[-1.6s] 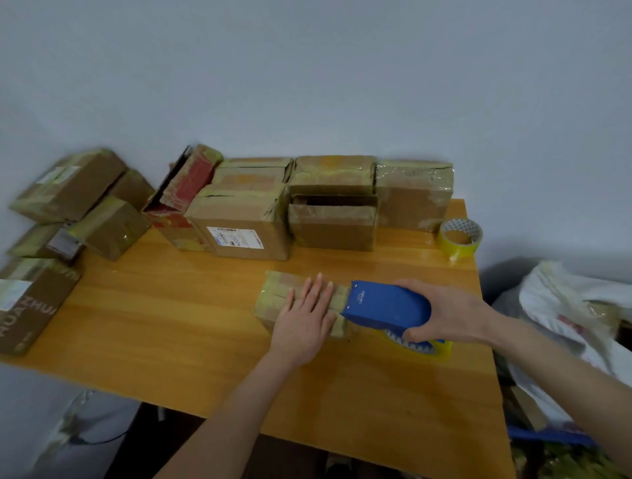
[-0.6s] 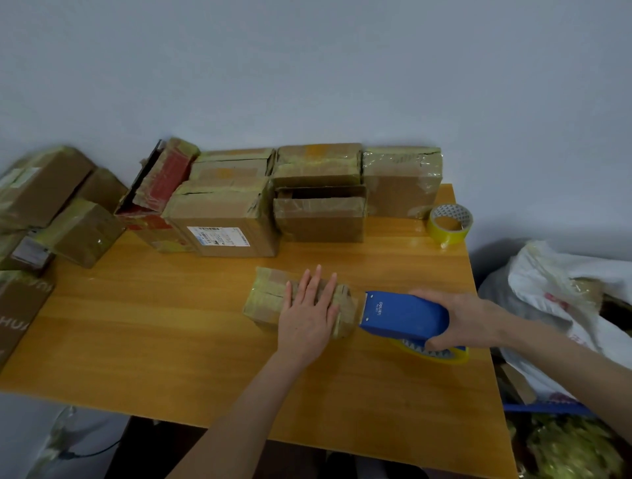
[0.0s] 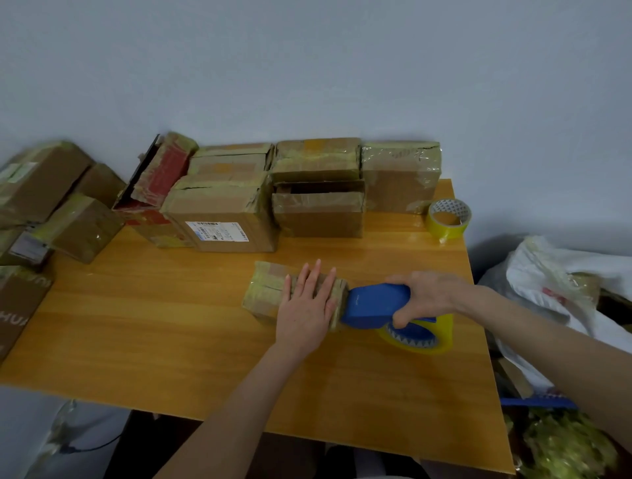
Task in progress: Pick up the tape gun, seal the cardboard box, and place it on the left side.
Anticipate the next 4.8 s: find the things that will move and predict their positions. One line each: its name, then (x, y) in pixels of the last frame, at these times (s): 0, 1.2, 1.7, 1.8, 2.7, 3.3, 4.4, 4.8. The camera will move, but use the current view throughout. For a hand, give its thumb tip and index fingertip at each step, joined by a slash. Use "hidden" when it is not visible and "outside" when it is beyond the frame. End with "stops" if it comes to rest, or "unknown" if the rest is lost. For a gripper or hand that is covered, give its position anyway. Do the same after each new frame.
blue tape gun with yellow tape roll: (397, 314) (396, 268) (399, 277) (401, 277) (413, 275) (391, 282) (373, 281) (402, 297)
small narrow cardboard box with yellowish tape: (294, 296) (329, 271) (343, 266) (348, 268) (333, 275) stops
left hand: (335, 294)/(332, 265) (345, 314)/(314, 259) (351, 301)/(327, 251) (345, 306)/(321, 252) (340, 313)/(303, 264) (338, 244)/(350, 260) (314, 261)/(318, 270) (274, 281)/(277, 294)
right hand: (390, 323)/(376, 285) (387, 272)/(402, 244) (387, 283)/(405, 253) (393, 285)/(409, 252) (423, 296)/(413, 250) (412, 314)/(389, 254) (377, 310)/(361, 252) (404, 321)/(389, 270)

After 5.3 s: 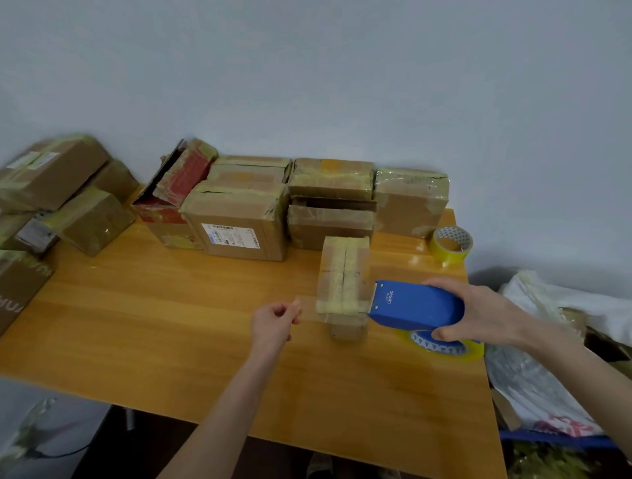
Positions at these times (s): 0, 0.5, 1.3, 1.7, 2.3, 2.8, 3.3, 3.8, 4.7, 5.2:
blue tape gun with yellow tape roll: (425, 313) (409, 318) (379, 322) (384, 322) (406, 331) (390, 330) (407, 305) (413, 314) (422, 313) (422, 313)
small narrow cardboard box with yellowish tape: (344, 286) (344, 286) (323, 283) (325, 278) (325, 281) (323, 283) (326, 281) (327, 284) (332, 282) (338, 280)
left hand: (298, 299)/(301, 314) (306, 306)/(308, 321) (302, 302)/(294, 283) (338, 316)/(336, 284) (339, 326)/(334, 288) (339, 327)/(334, 290) (339, 310)/(336, 281) (300, 295)/(288, 275) (312, 305)/(304, 292) (326, 314)/(311, 296)
right hand: (430, 335)/(418, 291) (415, 338)/(401, 290) (380, 346)/(372, 301) (386, 344)/(375, 289) (415, 349)/(395, 297) (379, 338)/(364, 300) (407, 290)/(420, 296) (421, 298)/(427, 296) (344, 307)/(359, 280) (337, 327)/(360, 304)

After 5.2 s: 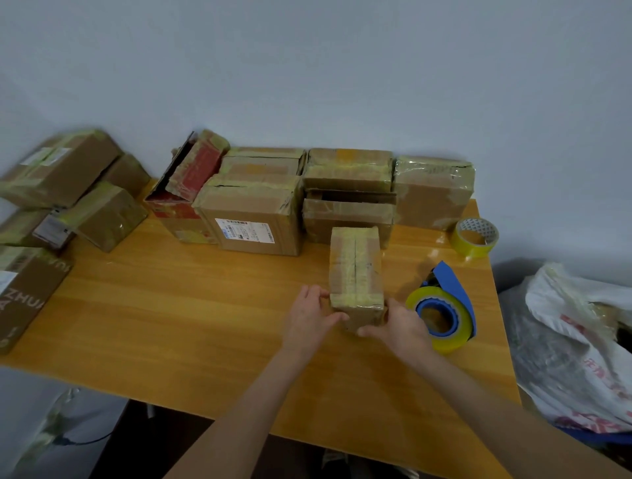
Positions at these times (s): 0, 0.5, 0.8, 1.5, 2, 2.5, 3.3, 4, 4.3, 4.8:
blue tape gun with yellow tape roll: (441, 310) (441, 310) (441, 310) (441, 310) (441, 310) (438, 311) (421, 319) (421, 283) (420, 288) (417, 296)
small narrow cardboard box with yellowish tape: (357, 277) (350, 276) (351, 275) (371, 290) (353, 282) (357, 282) (350, 289) (323, 329) stops
left hand: (345, 313)/(328, 294) (341, 315)/(325, 291) (343, 306)/(327, 288) (338, 306)/(361, 260) (358, 292)/(329, 260) (343, 321)/(341, 267) (334, 322)/(348, 281) (367, 260)/(371, 272) (345, 262)/(356, 280) (368, 279)/(374, 286)
right hand: (356, 326)/(379, 301) (355, 308)/(373, 289) (354, 305)/(375, 289) (385, 294)/(401, 253) (355, 300)/(372, 263) (439, 312)/(464, 306) (410, 312)/(421, 299) (439, 316)/(415, 257) (437, 319)/(412, 264) (438, 326)/(410, 267)

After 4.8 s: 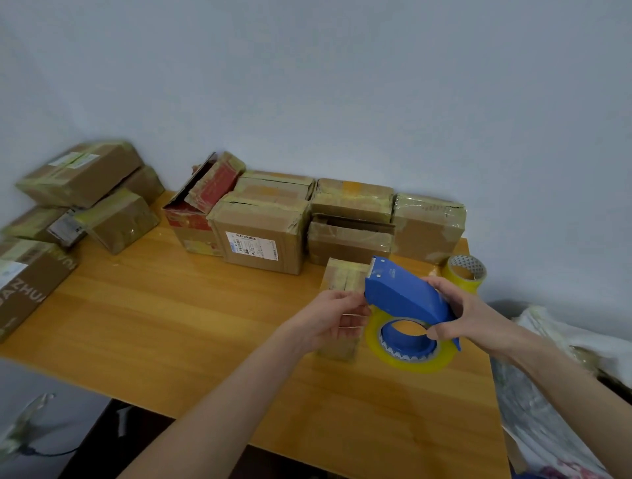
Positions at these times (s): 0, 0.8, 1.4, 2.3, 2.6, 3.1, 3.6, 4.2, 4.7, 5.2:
blue tape gun with yellow tape roll: (411, 314) (426, 306) (428, 308) (431, 313) (423, 314) (434, 321) (429, 308) (426, 317) (423, 336) (405, 345)
left hand: (368, 295)/(372, 303) (399, 286)/(382, 275) (378, 263)/(379, 265) (383, 285)/(382, 296) (368, 293)/(366, 297) (390, 279)/(391, 280) (374, 278)/(372, 284) (321, 275)/(321, 282) (301, 294)/(301, 300) (300, 311)/(302, 316)
right hand: (429, 341)/(406, 288) (457, 329)/(422, 280) (462, 325)/(423, 281) (455, 340)/(423, 289) (441, 345)/(416, 291) (476, 356)/(437, 294) (442, 343)/(427, 281) (440, 342)/(422, 287) (438, 363)/(415, 312) (421, 369)/(402, 318)

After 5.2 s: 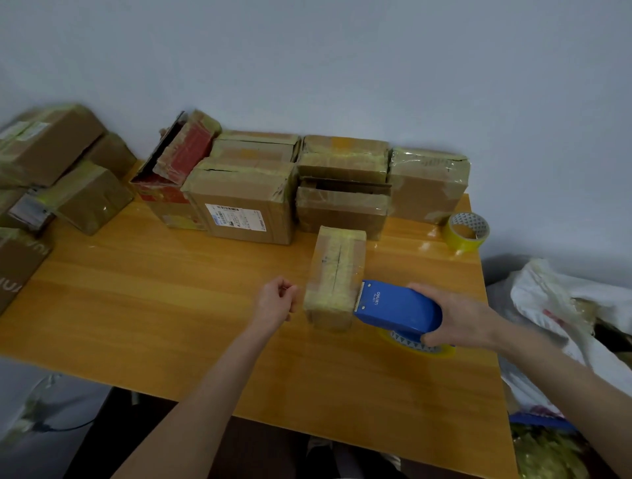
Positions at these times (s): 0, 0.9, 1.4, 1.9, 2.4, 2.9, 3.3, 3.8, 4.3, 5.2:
blue tape gun with yellow tape roll: (405, 315) (410, 315) (417, 324) (397, 317) (425, 305) (419, 313) (425, 314) stops
small narrow cardboard box with yellowish tape: (336, 277) (346, 277) (352, 275) (341, 275) (340, 273) (338, 278) (336, 272) (338, 277) stops
left hand: (292, 285)/(295, 290) (349, 325)/(346, 282) (354, 329)/(348, 282) (351, 326)/(348, 281) (352, 317)/(347, 279) (308, 293)/(297, 266) (323, 289)/(301, 268) (320, 309)/(315, 282) (331, 290)/(320, 278) (329, 286)/(320, 271)
right hand: (422, 339)/(401, 286) (414, 338)/(404, 290) (425, 342)/(413, 300) (396, 332)/(387, 301) (418, 292)/(425, 288) (425, 288)/(437, 283) (334, 298)/(366, 277) (345, 307)/(358, 279) (347, 291)/(357, 295) (345, 296)/(362, 285)

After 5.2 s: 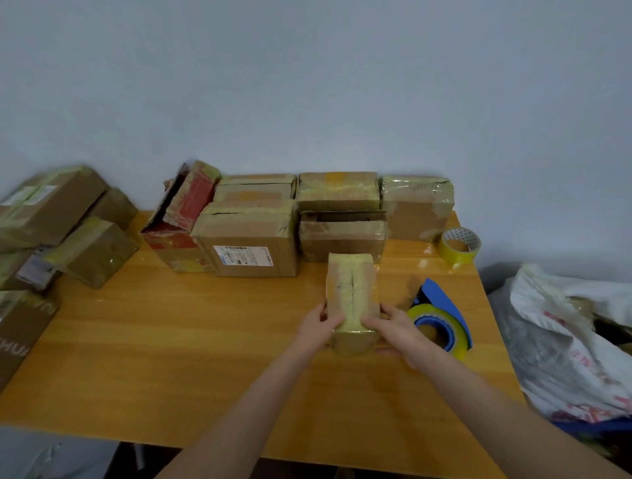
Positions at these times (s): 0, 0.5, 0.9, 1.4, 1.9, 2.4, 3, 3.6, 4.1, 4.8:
small narrow cardboard box with yellowish tape: (353, 299) (299, 282) (137, 281) (66, 304) (60, 310) (39, 313) stops
small brown cardboard box with loose flaps: (343, 237) (343, 237) (343, 237) (343, 237) (343, 237) (343, 237) (340, 236) (358, 252) (353, 312) (343, 324)
left hand: (343, 311)/(331, 298) (268, 302)/(264, 293) (75, 305)/(78, 304) outside outside (157, 253)/(159, 236) (296, 243)/(291, 210) (331, 253)/(333, 212) (332, 321)/(337, 276) (329, 360)/(335, 310)
right hand: (360, 318)/(373, 307) (289, 319)/(313, 295) (103, 322)/(140, 290) (7, 326)/(46, 310) (20, 308)/(65, 291) (175, 257)/(193, 243) (350, 230)/(386, 217) (384, 244)/(390, 248) (384, 300)/(397, 258) (382, 317)/(372, 296)

